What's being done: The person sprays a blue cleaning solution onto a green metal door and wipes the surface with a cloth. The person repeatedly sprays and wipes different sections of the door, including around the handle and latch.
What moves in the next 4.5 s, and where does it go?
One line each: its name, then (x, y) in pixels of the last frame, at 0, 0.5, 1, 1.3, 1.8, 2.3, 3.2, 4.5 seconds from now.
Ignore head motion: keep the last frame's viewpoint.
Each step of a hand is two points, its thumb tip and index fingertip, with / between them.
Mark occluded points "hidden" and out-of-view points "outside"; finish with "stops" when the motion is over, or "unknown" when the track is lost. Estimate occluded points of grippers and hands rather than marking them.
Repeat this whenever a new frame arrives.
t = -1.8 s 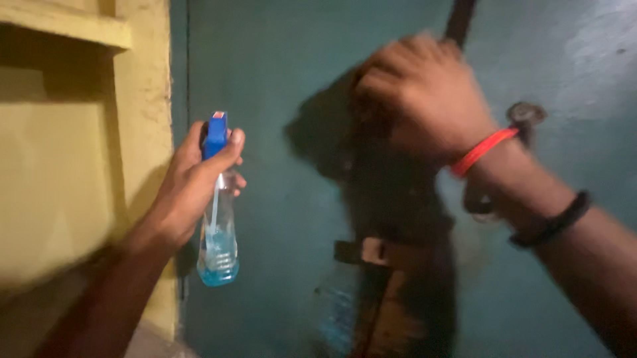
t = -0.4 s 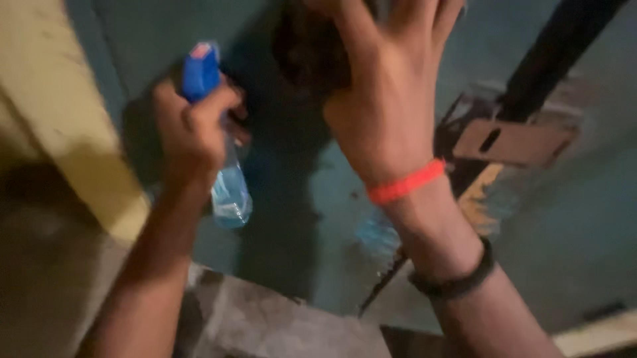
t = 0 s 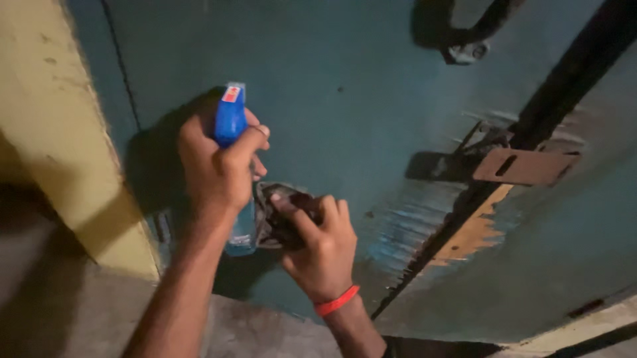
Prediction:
clear spray bottle with blue trigger head: (237, 171) (241, 184) (239, 190) (236, 190) (237, 196) (239, 198) (231, 201) (237, 196)
crumpled dark grey cloth: (284, 216) (322, 152) (297, 162) (372, 47) (342, 114) (370, 135) (337, 163) (359, 134)
left hand: (257, 126)/(257, 129) (254, 141)/(254, 141) (252, 145)/(251, 143) (254, 145)/(249, 143) (258, 149)/(250, 145) (259, 149)/(255, 150) (256, 150)/(253, 155) (255, 154)/(251, 156)
right hand: (291, 227)/(278, 186) (334, 160)/(332, 109) (307, 169)/(304, 125) (388, 77)/(395, 44) (355, 146)/(357, 103) (373, 141)/(365, 117) (285, 217)/(281, 160) (376, 166)/(367, 135)

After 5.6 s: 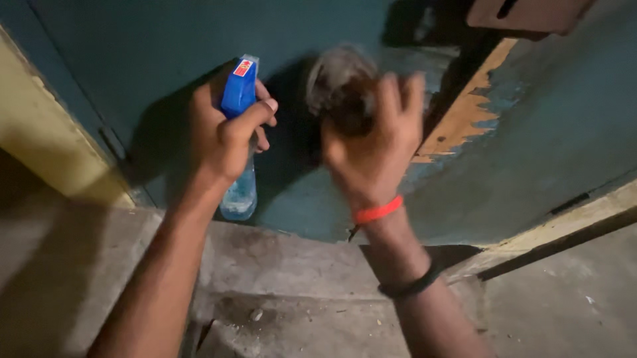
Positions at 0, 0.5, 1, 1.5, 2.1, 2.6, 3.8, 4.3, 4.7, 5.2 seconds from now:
crumpled dark grey cloth: (343, 89) (321, 139) (300, 167) (328, 166) (306, 163) (331, 152) hidden hidden hidden hidden
right hand: (338, 117)/(362, 85) (322, 156)/(334, 123) (312, 187)/(306, 157) (334, 175)/(337, 149) (314, 175)/(317, 144) (325, 169)/(336, 128) unknown

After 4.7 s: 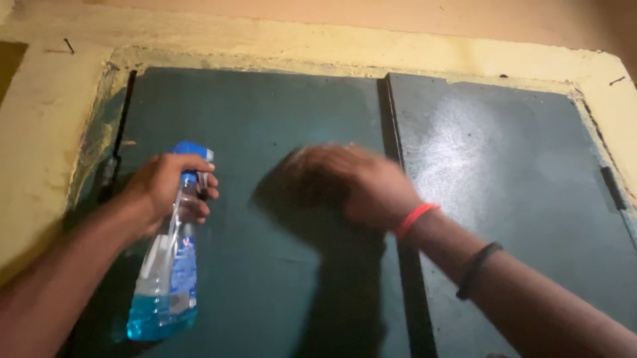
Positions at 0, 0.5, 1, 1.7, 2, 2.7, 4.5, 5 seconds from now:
clear spray bottle with blue trigger head: (173, 247) (173, 243) (178, 244) (169, 244) (210, 232) (327, 252) outside outside
crumpled dark grey cloth: (314, 174) (299, 256) (282, 266) (364, 211) (438, 167) (413, 179) outside outside
left hand: (209, 163)/(212, 181) (217, 170)/(215, 188) (216, 167)/(215, 184) (214, 172)/(210, 192) (260, 153)/(255, 172) (361, 174)/(356, 195) outside outside
right hand: (346, 186)/(306, 166) (333, 252)/(293, 239) (307, 281)/(265, 259) (388, 219)/(368, 208) (442, 184)/(426, 145) (433, 206)/(413, 168) outside/(335, 352) outside

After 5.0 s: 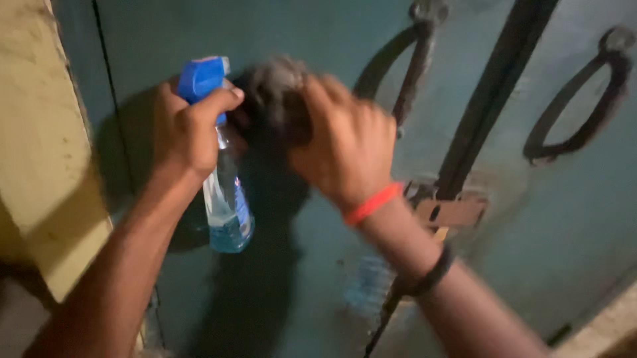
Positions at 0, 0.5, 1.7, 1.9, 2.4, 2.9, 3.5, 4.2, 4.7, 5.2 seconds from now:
clear spray bottle with blue trigger head: (220, 159) (231, 201) (235, 283) (239, 276) (231, 281) (227, 286) (239, 282) (220, 290) (197, 262) (193, 264)
crumpled dark grey cloth: (277, 96) (346, 150) (290, 242) (283, 229) (275, 235) (278, 269) (324, 224) (267, 257) (302, 204) (344, 183)
left hand: (234, 90)/(233, 92) (230, 135)/(240, 136) (250, 240)/(250, 242) (250, 239)/(242, 246) (247, 239)/(245, 234) (247, 241)/(248, 246) (253, 242)/(252, 245) (226, 249)/(229, 251) (215, 227)/(222, 227) (213, 228)/(221, 232)
right hand: (303, 143)/(307, 90) (333, 140)/(349, 120) (303, 263)/(297, 222) (299, 248)/(287, 218) (290, 255)/(284, 226) (285, 290)/(292, 263) (310, 265)/(306, 230) (282, 290)/(261, 270) (261, 251)/(274, 217) (337, 198)/(329, 178)

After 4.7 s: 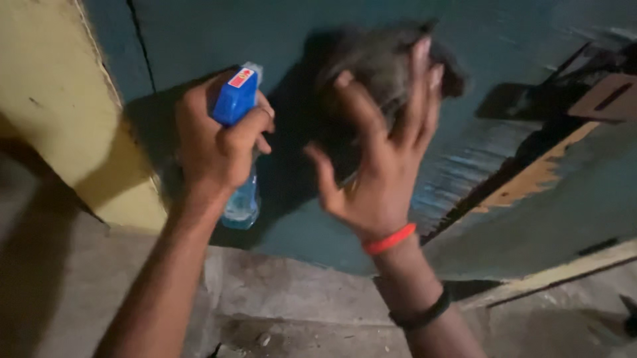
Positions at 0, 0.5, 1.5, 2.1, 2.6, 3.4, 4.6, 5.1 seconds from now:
clear spray bottle with blue trigger head: (240, 151) (236, 153) (240, 151) (251, 154) (250, 159) (246, 161) (237, 215) (256, 203)
crumpled dark grey cloth: (388, 72) (470, 35) (419, 74) (393, 66) (337, 85) (351, 116) (297, 186) (314, 136)
left hand: (260, 104)/(268, 105) (258, 105)/(267, 112) (260, 106)/(264, 114) (262, 104)/(263, 108) (261, 103)/(259, 108) (256, 104)/(257, 106) (249, 185)/(232, 157) (258, 172)/(239, 151)
right hand: (322, 140)/(347, 91) (440, 66)/(455, 21) (417, 72)/(406, 59) (406, 85)/(382, 56) (359, 149)/(358, 80) (362, 143)/(375, 99) (308, 194)/(289, 159) (333, 153)/(324, 103)

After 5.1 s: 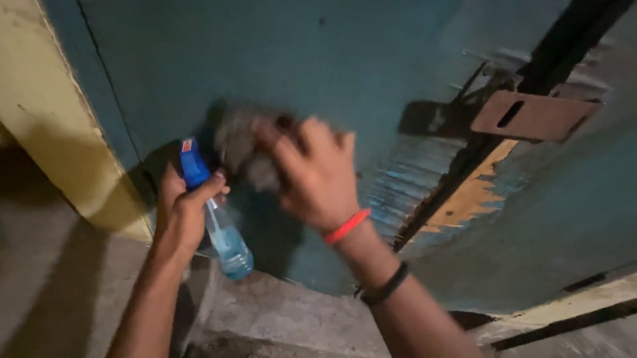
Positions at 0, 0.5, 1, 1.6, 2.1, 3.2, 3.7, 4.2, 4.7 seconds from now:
clear spray bottle with blue trigger head: (216, 212) (190, 194) (199, 179) (200, 179) (209, 184) outside outside outside outside
crumpled dark grey cloth: (251, 147) (316, 69) (282, 83) (281, 57) (320, 82) hidden hidden hidden hidden
left hand: (219, 182)/(205, 162) (208, 156)/(192, 144) (212, 145)/(209, 127) (209, 147)/(209, 127) (226, 139)/(226, 136) unknown
right hand: (275, 166)/(253, 117) (313, 83)/(309, 25) (293, 113)/(294, 72) (287, 89)/(300, 47) (314, 103)/(322, 58) unknown

